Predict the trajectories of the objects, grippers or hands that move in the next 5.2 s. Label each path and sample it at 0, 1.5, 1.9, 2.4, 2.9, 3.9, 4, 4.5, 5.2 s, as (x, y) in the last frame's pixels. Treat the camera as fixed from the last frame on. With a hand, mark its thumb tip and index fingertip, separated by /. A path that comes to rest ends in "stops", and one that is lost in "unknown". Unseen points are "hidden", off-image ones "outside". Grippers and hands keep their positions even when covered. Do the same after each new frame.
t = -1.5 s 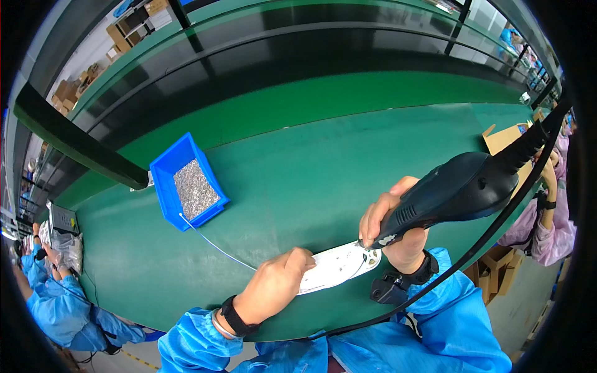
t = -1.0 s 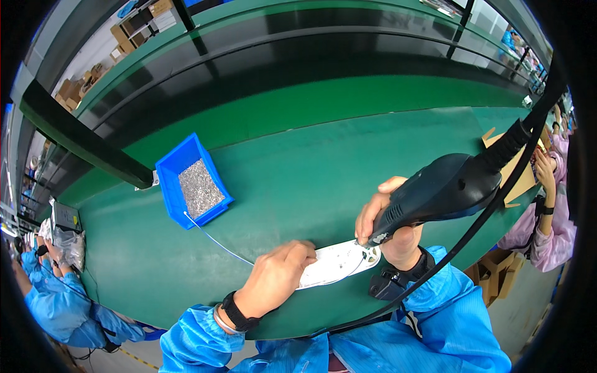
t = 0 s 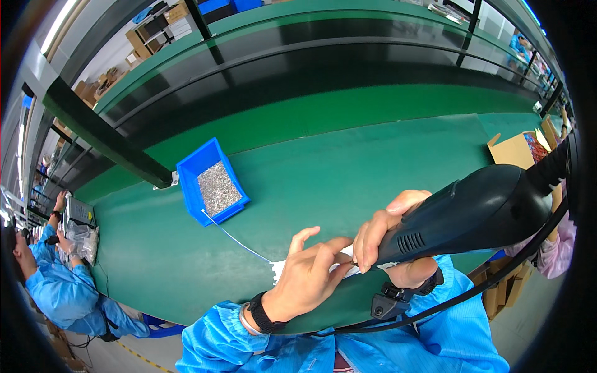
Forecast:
black electric screwdriver: (462, 214) (401, 235) (390, 236) (395, 252) (436, 275) (452, 237) (446, 235) (449, 240) (457, 204)
white plastic housing with blue wire: (340, 260) (317, 269) (323, 267) (323, 266) (337, 256) (337, 261) (337, 260) (337, 260) (320, 102)
left hand: (346, 266)/(347, 245) (313, 259)/(304, 252) (317, 261)/(309, 260) (320, 260)/(314, 259) (350, 278)/(344, 273) (329, 284)/(322, 249) (329, 283)/(323, 248) (329, 281)/(322, 248) (320, 118)/(311, 90)
right hand: (435, 276)/(389, 202) (389, 292)/(374, 220) (407, 282)/(378, 220) (386, 294)/(374, 231) (448, 302)/(415, 233) (438, 280)/(413, 220) (433, 278)/(409, 220) (418, 291)/(403, 235) (400, 244)/(405, 191)

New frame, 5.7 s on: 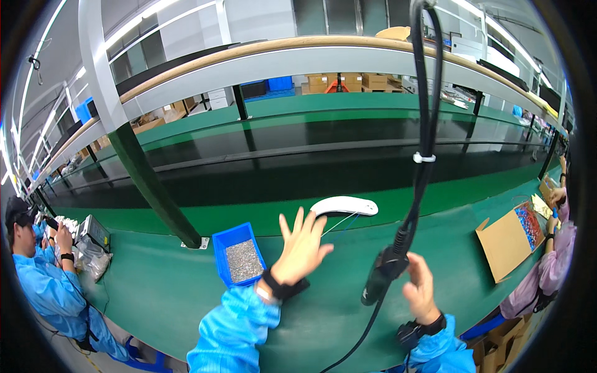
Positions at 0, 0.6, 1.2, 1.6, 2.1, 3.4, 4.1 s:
blue plastic bin of screws: (239, 256) (239, 256) (239, 256) (239, 258) (247, 259) (252, 265) (252, 270)
left hand: (329, 248)/(323, 220) (312, 311)/(313, 291) (237, 258)/(220, 235) (225, 253)/(225, 240) (231, 257)/(228, 236) (231, 249)/(236, 242) (227, 248)/(236, 246)
right hand: (399, 285)/(401, 257) (384, 229)/(382, 231) (381, 232)/(379, 233) (375, 232)/(374, 234) (377, 233)/(375, 234) stops

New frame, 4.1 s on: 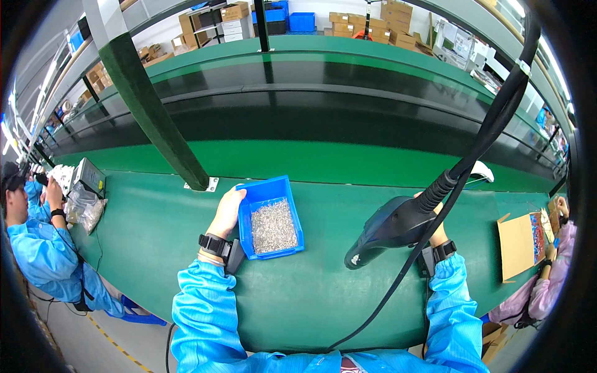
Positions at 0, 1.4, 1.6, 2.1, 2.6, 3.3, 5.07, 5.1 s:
black electric screwdriver: (387, 229) (387, 229) (387, 229) (387, 229) (387, 229) (276, 214) (249, 236) (247, 234)
blue plastic bin of screws: (270, 218) (270, 220) (269, 218) (264, 220) (308, 188) stops
folded tan paper piece: outside outside outside outside outside (486, 198) (425, 232) (421, 231)
left hand: (243, 190)/(253, 187) (242, 188)/(251, 191) (241, 187)/(250, 190) (236, 191)/(245, 193) (307, 215)/(299, 171) (358, 232)/(354, 213) (267, 234)/(312, 220) (264, 232)/(310, 219)

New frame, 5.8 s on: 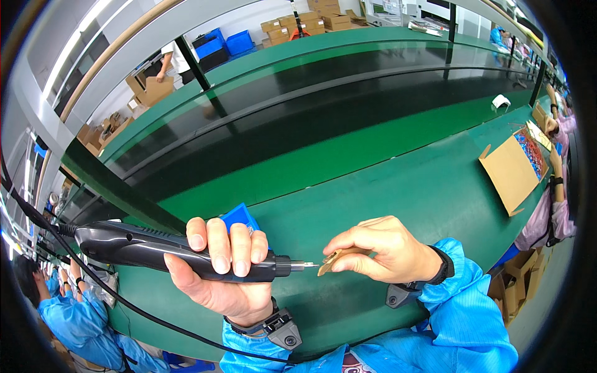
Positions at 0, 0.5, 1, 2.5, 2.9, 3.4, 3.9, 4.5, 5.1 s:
black electric screwdriver: (177, 254) (182, 250) (178, 253) (180, 252) (179, 244) (166, 251) (162, 254) (166, 251) (170, 258)
folded tan paper piece: (340, 257) (327, 268) (319, 280) (342, 280) (363, 249) (348, 249) (332, 254) (346, 243) (344, 251)
left hand: (164, 259)/(199, 249) (175, 255)/(211, 247) (173, 261)/(209, 256) (169, 260)/(205, 252) (185, 240)/(217, 235) (166, 246)/(197, 238) (161, 249)/(189, 242) (163, 250)/(193, 241) (151, 273)/(189, 243)
right hand: (338, 269)/(333, 252) (324, 277)/(324, 266) (328, 283)/(332, 280) (328, 289)/(332, 266) (350, 255)/(349, 239) (344, 253)/(337, 240) (340, 257)/(326, 246) (340, 249)/(335, 233) (351, 250)/(337, 230)

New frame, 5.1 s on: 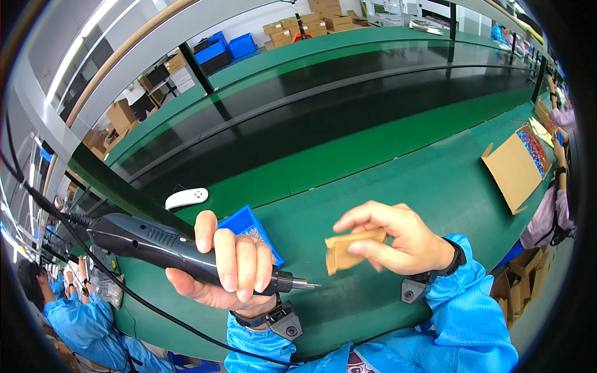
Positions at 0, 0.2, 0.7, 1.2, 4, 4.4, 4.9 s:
black electric screwdriver: (182, 256) (184, 256) (180, 236) (185, 236) (259, 295) stops
folded tan paper piece: (351, 249) (335, 277) (351, 260) hidden outside stops
left hand: (162, 271)/(200, 242) (161, 283)/(201, 252) (154, 264)/(176, 195) (160, 254)/(186, 207) unknown
right hand: (358, 248)/(344, 228) (343, 268)/(330, 257) (352, 269)/(344, 266) (360, 305)/(345, 306) (343, 194)/(343, 192) stops

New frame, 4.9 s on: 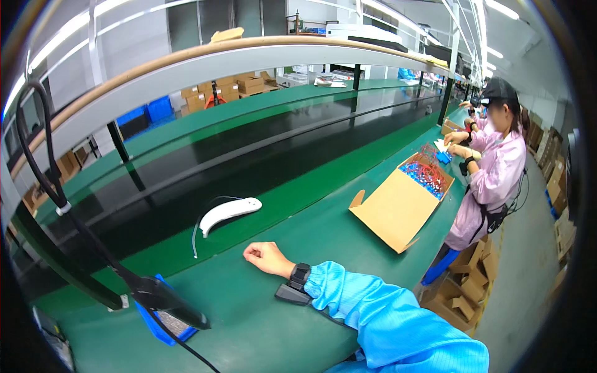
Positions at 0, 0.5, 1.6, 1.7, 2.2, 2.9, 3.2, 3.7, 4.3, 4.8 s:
right hand: (247, 256)/(248, 254) (251, 255)/(250, 255) (252, 246)/(252, 247) (252, 246)/(252, 246) (254, 244)/(254, 245) (249, 241)/(250, 242) (250, 242)/(251, 243) (249, 241)/(250, 244) (242, 243)/(244, 245) (241, 244)/(242, 246)

